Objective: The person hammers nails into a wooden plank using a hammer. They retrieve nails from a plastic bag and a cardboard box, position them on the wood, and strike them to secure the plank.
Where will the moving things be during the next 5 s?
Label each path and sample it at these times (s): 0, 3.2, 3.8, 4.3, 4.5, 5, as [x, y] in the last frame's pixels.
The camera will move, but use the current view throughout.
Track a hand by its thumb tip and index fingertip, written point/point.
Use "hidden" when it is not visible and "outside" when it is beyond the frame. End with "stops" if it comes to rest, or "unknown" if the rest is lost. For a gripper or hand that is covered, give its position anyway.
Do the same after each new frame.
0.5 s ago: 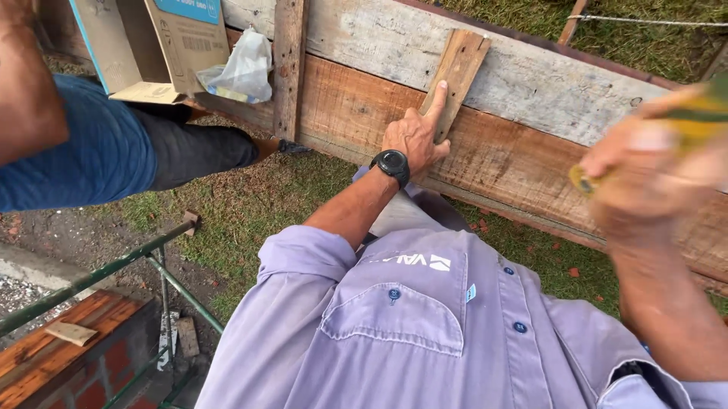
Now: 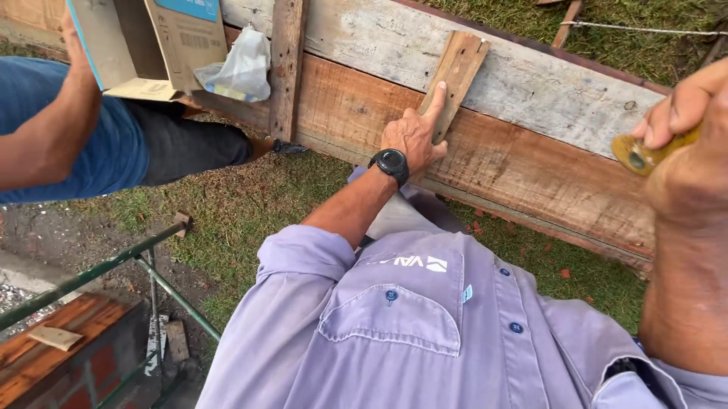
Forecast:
claw hammer with yellow grip: [677, 139] hidden [526, 166] [526, 172] stops
left hand: [447, 145]/[444, 85] [452, 148]/[444, 88] [436, 123]/[419, 97] [399, 106]/[401, 100] [402, 105]/[396, 106] [401, 98]/[407, 98]

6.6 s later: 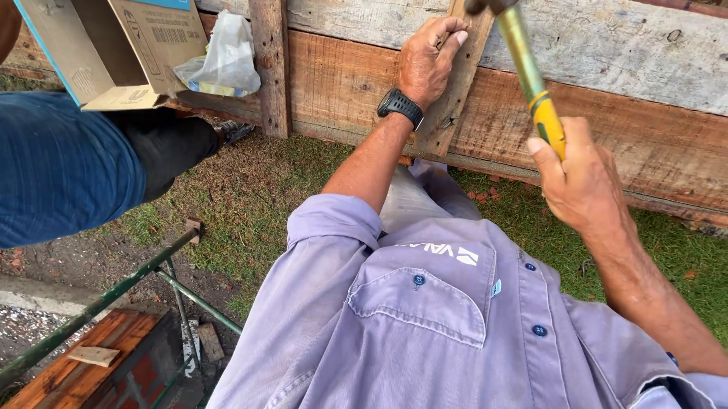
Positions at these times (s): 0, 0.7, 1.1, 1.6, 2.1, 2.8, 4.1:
claw hammer with yellow grip: [532, 85] [574, 74] [567, 88] [560, 130] [564, 125] [593, 69] [706, 43]
left hand: [462, 33]/[464, 30] [461, 35]/[463, 34] [442, 37]/[445, 35] [425, 78]/[425, 80] [431, 76]/[428, 83] stops
right hand: [539, 142]/[553, 133] [553, 138]/[569, 139] [567, 136]/[579, 134] [571, 180]/[587, 181] [575, 178]/[595, 176] [604, 131]/[601, 132] [683, 77]/[663, 50]

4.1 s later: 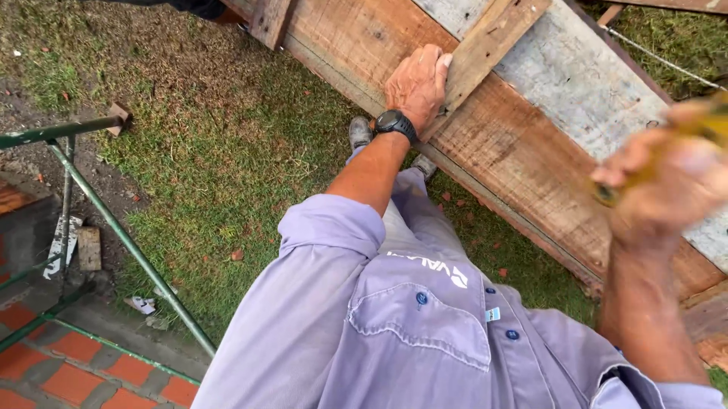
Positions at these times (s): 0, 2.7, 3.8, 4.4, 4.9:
claw hammer with yellow grip: [700, 127] [521, 107] [537, 177] stops
left hand: [446, 62]/[439, 68] [445, 60]/[435, 70] [443, 62]/[446, 57] [453, 75]/[453, 64] [449, 81]/[446, 80]
right hand: [673, 147]/[660, 122] [513, 151]/[514, 159] [536, 212]/[527, 227] [533, 212]/[525, 228] [528, 217]/[523, 226]

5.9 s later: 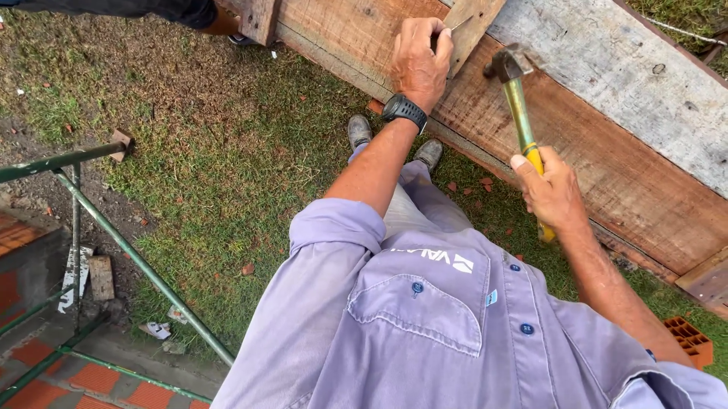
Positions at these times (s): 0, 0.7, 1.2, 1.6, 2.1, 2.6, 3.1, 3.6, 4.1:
claw hammer with yellow grip: [524, 131] [515, 80] [524, 117] [534, 158] [536, 154] [535, 155] [534, 157] [541, 155] [556, 116]
thin metal nail: [461, 24] [460, 26] [465, 22] [468, 22] [472, 22] [477, 22] [471, 35] stops
left hand: [445, 33]/[443, 34] [446, 31]/[440, 35] [444, 30]/[441, 33] [452, 32]/[442, 35] [454, 29]/[463, 22] [469, 27]/[478, 17] [467, 36]/[474, 31] [470, 40]/[476, 31] [473, 41]/[475, 34]
right hand: [517, 158]/[526, 170] [512, 109]/[516, 119] [522, 147]/[519, 158] [537, 188]/[544, 200] [537, 183]/[544, 198] [534, 183]/[542, 200] [530, 185]/[543, 204] [541, 188]/[545, 206] [549, 156]/[544, 168]

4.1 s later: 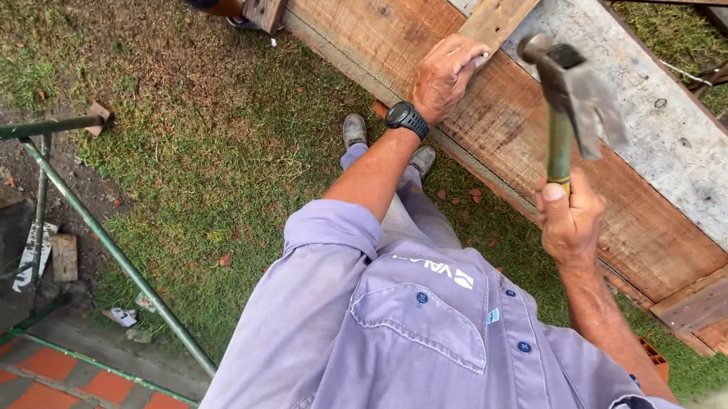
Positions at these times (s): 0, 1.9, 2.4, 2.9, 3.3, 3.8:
claw hammer with yellow grip: [560, 142] hidden [547, 160] [556, 158] [573, 154] outside
left hand: [483, 57]/[486, 51] [489, 81]/[504, 53] [333, 74]/[347, 98] [405, 60]/[380, 105] [414, 45]/[381, 100] [399, 59]/[378, 98]

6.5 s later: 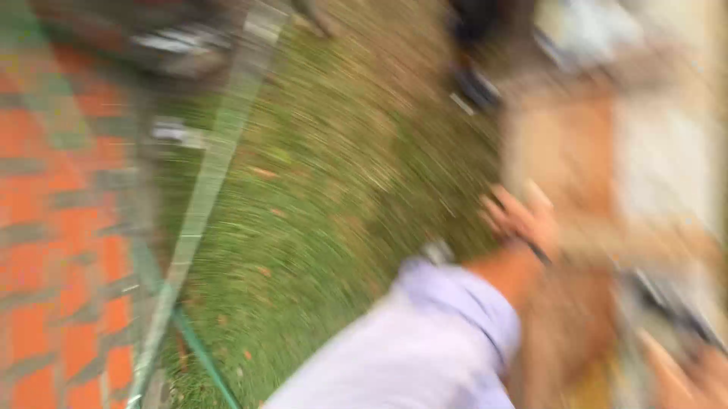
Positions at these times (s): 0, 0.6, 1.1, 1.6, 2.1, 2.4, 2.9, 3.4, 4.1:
claw hammer with yellow grip: [671, 324] [636, 339] outside [657, 306] [660, 273] outside outside outside outside
left hand: [526, 181]/[493, 186] [523, 172]/[497, 180] [522, 170]/[493, 177] [519, 174]/[499, 180] [520, 172]/[494, 173] [515, 168]/[494, 175] stops
right hand: [628, 333]/[669, 355] [615, 338]/[637, 341] [697, 396]/[679, 380] [648, 350]/[636, 331] [647, 308]/[648, 317] outside/[717, 406] outside outside [647, 368]/[645, 357]

